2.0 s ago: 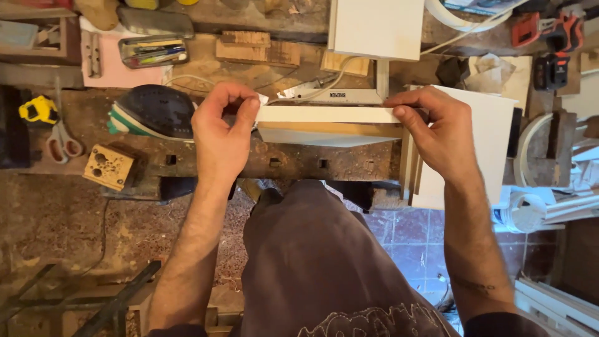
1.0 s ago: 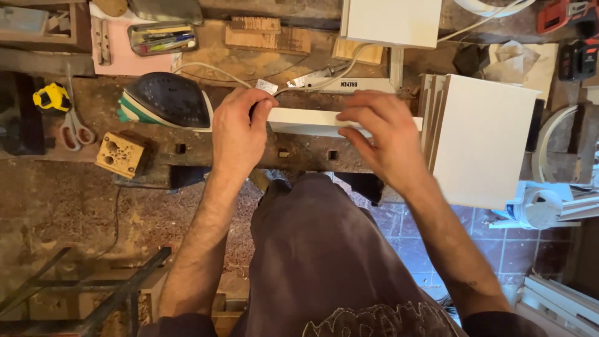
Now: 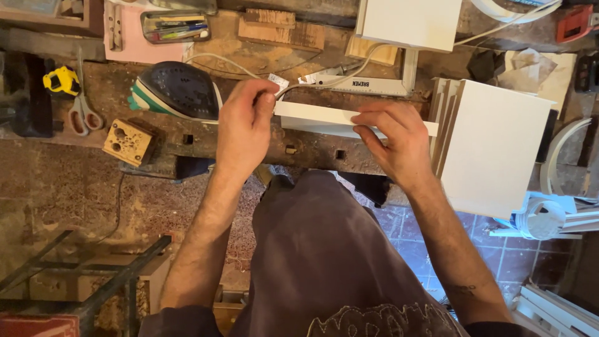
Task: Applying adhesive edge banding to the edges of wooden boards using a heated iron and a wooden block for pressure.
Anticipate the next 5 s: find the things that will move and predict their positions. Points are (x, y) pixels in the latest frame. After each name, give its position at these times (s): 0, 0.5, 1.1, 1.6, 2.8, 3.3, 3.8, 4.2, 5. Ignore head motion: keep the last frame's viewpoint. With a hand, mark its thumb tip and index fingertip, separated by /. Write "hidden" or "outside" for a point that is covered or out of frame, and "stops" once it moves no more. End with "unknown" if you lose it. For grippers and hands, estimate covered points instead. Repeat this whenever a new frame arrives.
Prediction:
white edge banding strip: (348, 118) (355, 118) (360, 116) (351, 124) (409, 132) stops
white laminated board: (342, 128) (342, 128) (342, 128) (342, 128) (342, 128) (342, 128) (342, 128) (342, 128) (437, 142)
teal and white clothes iron: (178, 93) (178, 93) (194, 93) (243, 102) (366, 108) (316, 89) (300, 72) (295, 71) (373, 119)
scraper with dark wooden handle: hidden (255, 145) (255, 145) (255, 145) (255, 145) (210, 109) (184, 89) (158, 92) (158, 92)
left hand: (267, 94)/(276, 90) (132, 130)/(113, 82) (186, 107)/(172, 80) (270, 116)/(261, 64) (367, 127)/(374, 107) (354, 98)/(372, 84) (356, 99)/(367, 92) (346, 83)/(358, 92) (399, 139)/(409, 106)
right hand: (356, 123)/(354, 120) (358, 123)/(359, 119) (364, 119)/(362, 117) (362, 133)/(368, 126) (432, 169)/(430, 170) (271, 173)/(270, 161) (234, 146)/(235, 141) (253, 152)/(257, 149) (404, 148)/(408, 133)

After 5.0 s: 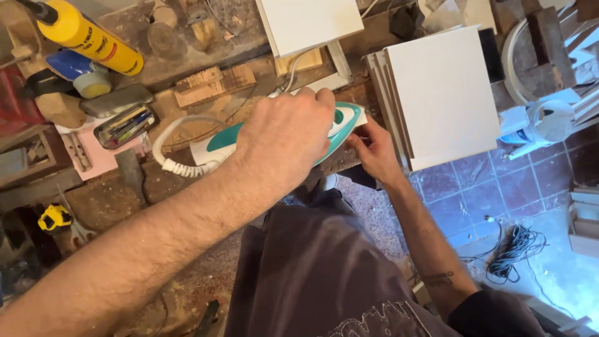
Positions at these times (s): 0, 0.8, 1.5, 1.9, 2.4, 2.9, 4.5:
white laminated board: (360, 122) hidden hidden hidden hidden hidden (345, 120)
teal and white clothes iron: (281, 136) (309, 126) (304, 120) (302, 116) (301, 112) (299, 110) (245, 138)
left hand: (321, 138)/(314, 106) (345, 110)/(348, 103) (334, 123)/(346, 98) (337, 116)/(346, 92) (329, 110)/(345, 90) (336, 94)/(342, 88) (293, 144)/(279, 96)
right hand: (346, 136)/(346, 120) (349, 129)/(350, 140) (347, 124)/(348, 134) (347, 123)/(347, 133) (344, 121)/(344, 129) (345, 121)/(344, 128) (348, 121)/(342, 121)

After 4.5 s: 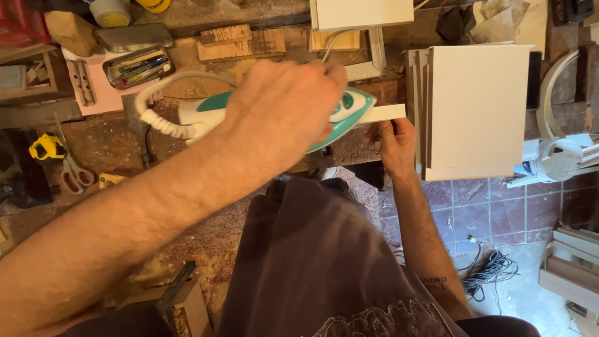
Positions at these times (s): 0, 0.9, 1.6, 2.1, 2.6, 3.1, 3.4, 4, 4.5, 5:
white edge banding strip: (382, 113) (382, 113) (382, 113) (382, 113) (382, 113) (382, 113) (382, 113) (382, 113) (338, 114) (351, 112)
white laminated board: (379, 116) (371, 115) (371, 115) (371, 115) (344, 123) (239, 135) (269, 132) (327, 125) stops
teal and white clothes iron: (281, 114) (241, 117) (328, 102) (257, 117) (233, 126) (353, 95) (349, 101) (217, 137) (170, 118) (159, 122)
left hand: (331, 132)/(329, 77) (274, 108)/(283, 91) (343, 100)/(378, 86) (306, 131)/(300, 98) (278, 144)/(267, 108) (390, 101)/(414, 79) (406, 107)/(418, 77) (261, 151)/(233, 114) (156, 128)/(133, 103) (136, 136)/(123, 122)

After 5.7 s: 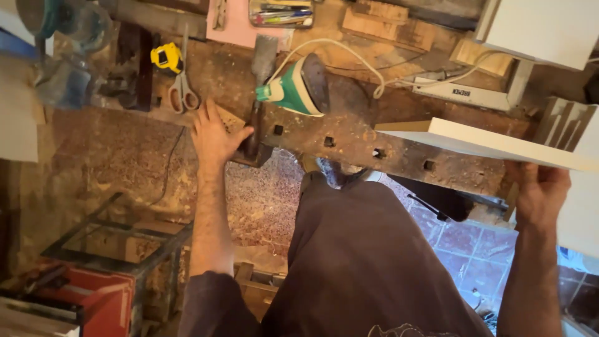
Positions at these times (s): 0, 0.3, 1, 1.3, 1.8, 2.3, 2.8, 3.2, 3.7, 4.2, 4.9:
white edge banding strip: (515, 146) (527, 146) outside outside outside outside outside outside outside outside outside
white laminated board: (487, 146) (495, 146) (526, 152) (554, 149) (544, 142) (597, 160) (523, 145) (562, 151) (542, 138) (581, 149) (553, 154)
wooden block with drilled holes: (227, 124) (217, 118) (433, 120) (440, 121) (598, 166) (548, 153) (427, 122) (495, 136) outside (513, 140) (499, 133)
left hand: (254, 125)/(207, 97) (191, 97)/(197, 99) (457, 167)/(511, 86) (467, 170)/(525, 88) outside (569, 184)/outside (449, 164)/(483, 81) (508, 178)/(562, 102) outside (517, 187)/(559, 104) (503, 177)/(548, 99)
right hand: (529, 158)/(531, 148) (532, 157)/(530, 149) (537, 163)/(538, 148) (549, 158)/(540, 151) (563, 163)/(558, 164) (548, 161)/(548, 158) (529, 154)/(531, 155) (554, 162)/(541, 151) (545, 170)/(551, 170) (551, 164)/(554, 152) (548, 160)/(536, 150)

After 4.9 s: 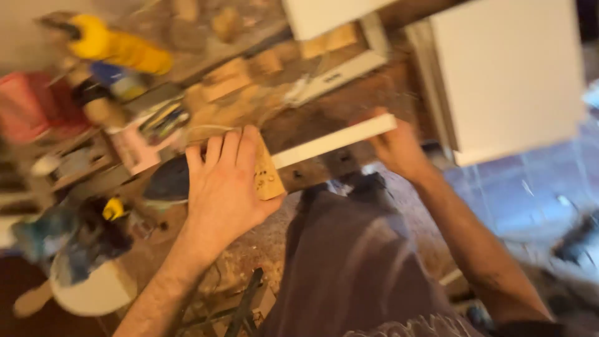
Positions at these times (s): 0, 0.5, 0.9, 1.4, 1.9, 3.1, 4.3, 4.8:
white edge banding strip: (318, 146) (278, 160) (312, 143) (310, 162) (321, 170) hidden hidden hidden
white laminated board: (318, 147) (278, 161) (312, 144) (303, 158) (312, 163) (515, 86) hidden (353, 153)
wooden block with drilled holes: (255, 167) (388, 125) (202, 216) (153, 255) (154, 240) stops
left hand: (287, 192)/(257, 127) (394, 162)/(390, 77) (237, 234)/(199, 185) (176, 253)/(141, 246) (188, 241)/(158, 240) (462, 117)/(435, 77) (474, 197)/(478, 193) (348, 205)/(360, 188)
right hand: (364, 127)/(355, 121) (365, 129)/(366, 131) (364, 130)/(359, 123) (341, 149)/(339, 136) (347, 154)/(347, 142) outside/(585, 63) unknown

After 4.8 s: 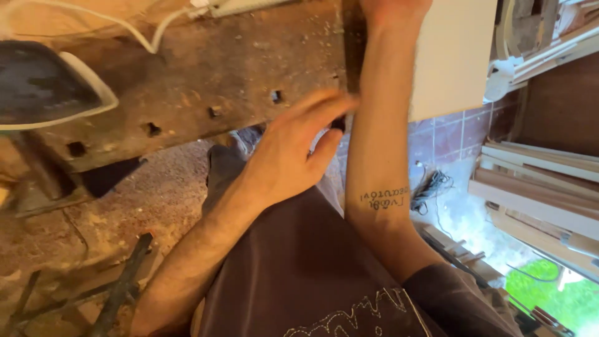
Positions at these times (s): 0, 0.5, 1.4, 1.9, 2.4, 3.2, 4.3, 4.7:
white laminated board: hidden hidden outside outside outside (279, 129) (248, 103) hidden
left hand: (341, 138)/(362, 114) (319, 203)/(323, 206) unknown

